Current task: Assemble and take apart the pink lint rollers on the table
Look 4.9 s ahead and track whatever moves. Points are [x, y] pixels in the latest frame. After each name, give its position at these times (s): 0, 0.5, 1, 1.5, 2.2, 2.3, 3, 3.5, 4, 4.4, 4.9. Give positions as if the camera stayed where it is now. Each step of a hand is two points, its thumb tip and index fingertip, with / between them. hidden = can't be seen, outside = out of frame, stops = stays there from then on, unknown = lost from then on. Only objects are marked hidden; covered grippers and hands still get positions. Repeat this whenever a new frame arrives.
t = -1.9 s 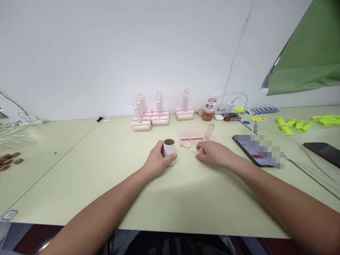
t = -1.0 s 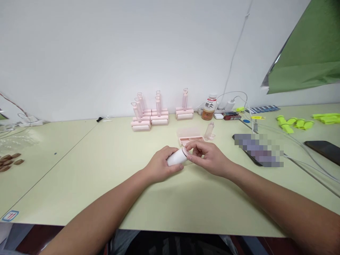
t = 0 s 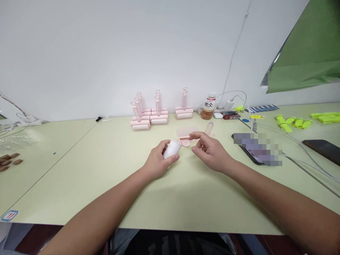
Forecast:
round pink end cap: [186, 143] [189, 147] [187, 147] [185, 147] hidden hidden hidden [193, 142] [188, 145] [187, 140] [188, 142]
left hand: [179, 156]/[174, 144] [171, 146]/[163, 139] [165, 140]/[158, 139] [168, 143]/[165, 144] [168, 141]/[167, 146] [166, 139]/[165, 146] [169, 142]/[167, 148] [173, 145]/[170, 151] [175, 147]/[173, 152] [171, 144]/[171, 150] [173, 145]/[172, 152]
right hand: [193, 148]/[188, 139] [191, 150]/[186, 147] [187, 149]/[186, 146] [185, 150]/[185, 143] [190, 146]/[186, 141] [193, 145]/[189, 142] [192, 154]/[191, 155] [193, 145]/[193, 144] [188, 145]/[190, 146] [190, 146]/[189, 139] [190, 145]/[186, 138]

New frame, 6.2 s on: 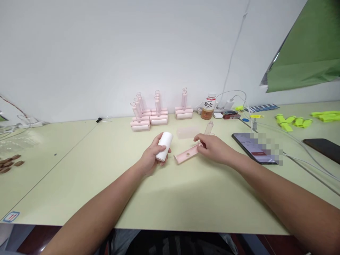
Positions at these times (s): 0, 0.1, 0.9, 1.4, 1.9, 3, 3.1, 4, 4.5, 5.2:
white lint roll: [164, 146] [163, 146] [175, 157] [174, 159] [176, 160] [172, 158] [172, 158] [162, 152] [161, 152] [161, 154]
pink roller frame: [188, 154] [189, 164] [184, 168] [183, 169] [188, 167] [183, 157] [183, 157] [170, 154] stops
clear pink roller handle: [208, 129] [208, 129] [208, 129] [208, 129] [208, 129] [208, 129] [208, 129] [209, 128] [184, 153] [186, 156]
left hand: [166, 147]/[164, 134] [165, 144]/[163, 134] [179, 156]/[176, 143] [178, 158]/[178, 144] [181, 169]/[185, 148] [181, 166]/[180, 155] [181, 165]/[180, 154] [171, 146]/[168, 148] stops
right hand: [200, 146]/[196, 145] [197, 150]/[195, 151] [184, 150]/[186, 158] [185, 149]/[185, 158] [185, 153]/[180, 164] [179, 161]/[181, 157] [180, 160]/[180, 156] [205, 130]/[207, 131] [186, 160]/[182, 153] [188, 160]/[180, 152]

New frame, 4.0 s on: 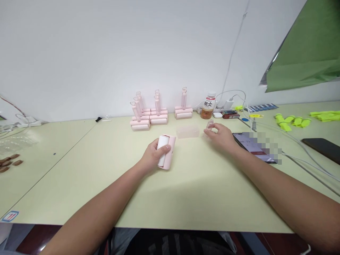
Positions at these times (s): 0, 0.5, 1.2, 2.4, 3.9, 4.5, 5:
white lint roll: [162, 151] [161, 152] [161, 154] [164, 155] [158, 150] [160, 152] [165, 143]
pink roller frame: [169, 153] [168, 152] [169, 154] [172, 156] [166, 150] [168, 152] [174, 143]
clear pink roller handle: [209, 127] [184, 152] [185, 155] [187, 157] [182, 148] [184, 151] [192, 143]
pink handle cap with loop: [212, 135] [212, 135] [212, 135] [212, 135] [200, 145] [204, 150] [214, 145]
left hand: [171, 145]/[168, 147] [169, 144]/[168, 147] [170, 146]/[168, 147] [175, 148]/[170, 146] [167, 143]/[164, 144] [169, 145]/[166, 146] [163, 132]/[170, 138]
right hand: [205, 130]/[206, 131] [186, 159]/[182, 152] [187, 159]/[180, 151] [184, 161]/[178, 156] [194, 145]/[194, 144] [197, 140]/[193, 142] [211, 132]/[208, 137]

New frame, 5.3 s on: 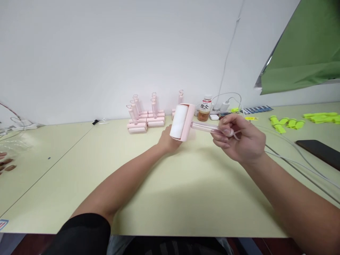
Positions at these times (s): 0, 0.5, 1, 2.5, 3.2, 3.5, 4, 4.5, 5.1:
white lint roll: [178, 122] [174, 131] [167, 140] [162, 131] [157, 129] stops
pink roller frame: [188, 123] [181, 132] [175, 139] [162, 126] [158, 124] [154, 124] stops
clear pink roller handle: [207, 128] [199, 134] [192, 141] [156, 114] [153, 113] stops
pink handle cap with loop: [230, 132] [221, 137] [212, 144] hidden [153, 103] stops
translucent roller cover: [173, 135] [158, 135] [159, 138] [162, 132] [157, 129] [154, 129] stops
white lint roll: [181, 118] [181, 118] [181, 118] [181, 118] [181, 118] [177, 118] [170, 128] [187, 135] [178, 143]
translucent roller cover: [181, 119] [181, 119] [181, 119] [181, 119] [181, 119] [176, 119] [168, 131] [160, 140] [151, 142]
pink roller frame: [181, 113] [181, 113] [181, 113] [181, 113] [181, 113] [177, 114] [174, 124] [194, 131] [186, 140]
clear pink roller handle: [181, 98] [181, 98] [181, 98] [181, 98] [181, 98] [178, 101] [185, 116] [210, 122] [196, 138]
right hand: [233, 117]/[229, 124] [217, 125]/[213, 131] [207, 131]/[204, 137] [195, 136]/[191, 135] [181, 136]/[179, 134] [176, 117]/[177, 108] [178, 123]/[178, 115] [201, 133]/[201, 120] [193, 142]/[190, 132]

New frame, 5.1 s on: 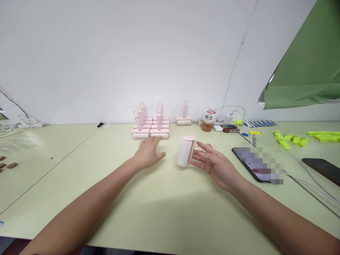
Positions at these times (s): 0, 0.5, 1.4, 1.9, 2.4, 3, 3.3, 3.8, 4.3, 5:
white lint roll: [184, 152] [181, 166] [186, 179] [178, 170] [171, 161] [175, 172] [175, 166] [161, 151] [155, 149] [132, 135]
translucent roller cover: [156, 149] [148, 151] stops
pink roller frame: [192, 150] [191, 162] [193, 183] [196, 181] [188, 156] stops
clear pink roller handle: [203, 149] hidden hidden hidden [213, 167] stops
round pink end cap: hidden hidden hidden [178, 169] [178, 157] [184, 175] [189, 167] [176, 175] [166, 170] [167, 153]
round pink end cap: hidden hidden hidden hidden hidden hidden hidden [170, 165] [162, 162] [169, 155]
left hand: [163, 155]/[162, 140] [186, 173]/[182, 161] [188, 181]/[187, 176] [189, 180]/[183, 169] [172, 171]/[172, 158] [168, 176]/[177, 169] [170, 174]/[176, 165] [168, 148]/[167, 149] [163, 145]/[163, 146] [141, 134]/[135, 137]
right hand: [198, 153]/[195, 142] [193, 170]/[190, 155] [191, 180]/[194, 185] [188, 181]/[192, 180] [184, 176]/[187, 177] [186, 178]/[177, 171] [191, 169]/[181, 161] [174, 160]/[170, 164] [167, 156]/[167, 162] [166, 157]/[166, 150]

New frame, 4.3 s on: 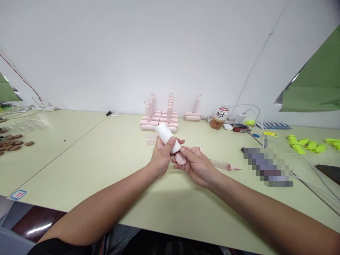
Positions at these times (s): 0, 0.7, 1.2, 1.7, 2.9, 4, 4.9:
white lint roll: [168, 138] [143, 124] [150, 128] [140, 127] [149, 132] [149, 132] hidden
translucent roller cover: [151, 142] [151, 142] [151, 142] [151, 142] [164, 139] stops
pink roller frame: [197, 150] [197, 150] [197, 150] [197, 150] [197, 150] [185, 163] [147, 129]
clear pink roller handle: [220, 166] [220, 166] [220, 166] [220, 166] hidden [196, 163] [183, 152]
round pink end cap: [181, 159] [176, 145] [167, 149] [166, 150] hidden [159, 145] [159, 145]
round pink end cap: [177, 150] [178, 147] hidden hidden hidden [167, 147] [167, 147]
left hand: [175, 136]/[173, 138] [151, 124]/[145, 127] [157, 130]/[151, 130] [146, 132]/[142, 129] [168, 155]/[168, 155] [194, 160]/[189, 159] [152, 126]/[152, 127]
right hand: [177, 147]/[177, 153] [174, 149]/[174, 143] [167, 149]/[170, 152] [167, 164]/[168, 162] [179, 140]/[173, 135] [190, 168]/[188, 166] [183, 159]/[187, 159]

